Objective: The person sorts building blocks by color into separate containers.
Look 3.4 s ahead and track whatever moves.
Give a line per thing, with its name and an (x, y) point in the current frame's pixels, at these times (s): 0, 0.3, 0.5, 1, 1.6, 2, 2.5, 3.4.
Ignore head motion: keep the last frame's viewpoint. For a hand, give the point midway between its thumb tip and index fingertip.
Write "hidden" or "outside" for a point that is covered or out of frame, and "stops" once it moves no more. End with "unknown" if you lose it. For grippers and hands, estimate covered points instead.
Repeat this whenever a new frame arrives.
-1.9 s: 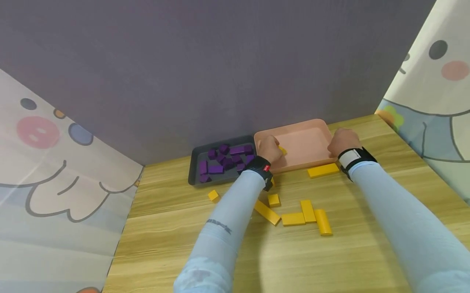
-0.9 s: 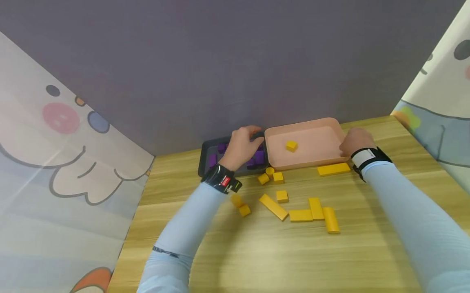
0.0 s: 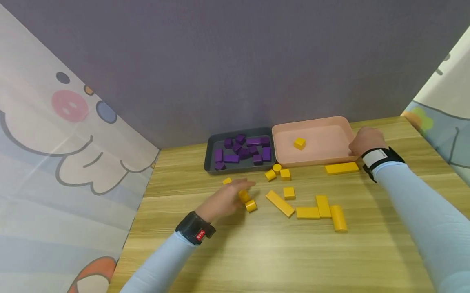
tall yellow cylinder: (244, 196) (244, 197) (244, 197) (240, 187) (263, 140) (279, 131) (287, 134) hidden
left hand: (246, 196) (247, 198) (247, 200) (242, 191) (267, 141) (283, 132) (290, 135) unknown

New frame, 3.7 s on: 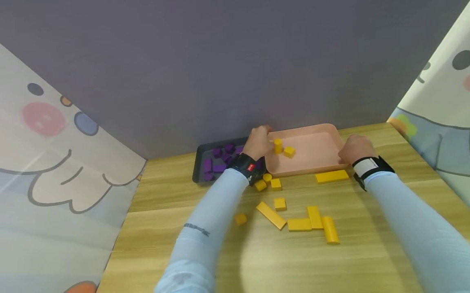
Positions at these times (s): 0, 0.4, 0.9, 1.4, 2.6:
yellow cube: hidden hidden (216, 193) (218, 194) (249, 167)
left hand: (274, 136) (247, 147) (221, 192) (219, 196) (253, 167)

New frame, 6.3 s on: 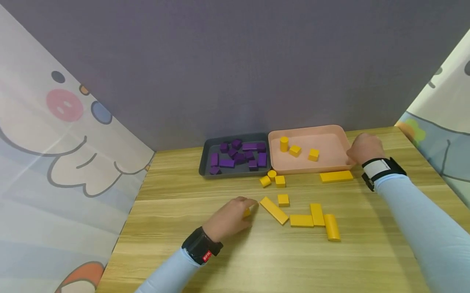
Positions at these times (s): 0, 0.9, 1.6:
short yellow cylinder: (247, 212) (247, 211) (252, 170)
left hand: (254, 217) (243, 217) (256, 174)

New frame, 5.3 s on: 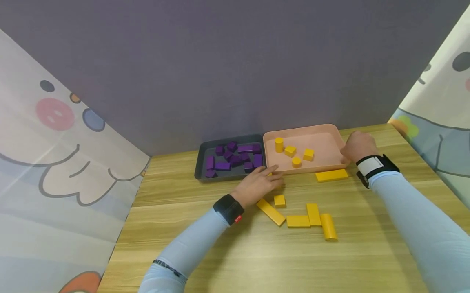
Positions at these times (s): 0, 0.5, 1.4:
left hand: (277, 186) (275, 188) (287, 145)

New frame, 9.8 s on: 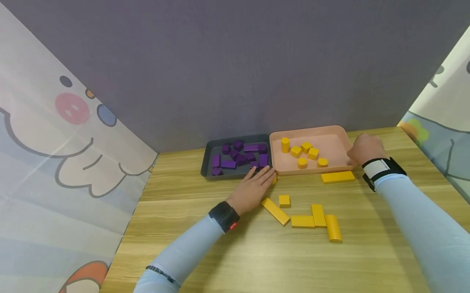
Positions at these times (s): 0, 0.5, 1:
short yellow cylinder: (275, 179) (267, 189) (260, 190)
left hand: (270, 184) (270, 191) (264, 196)

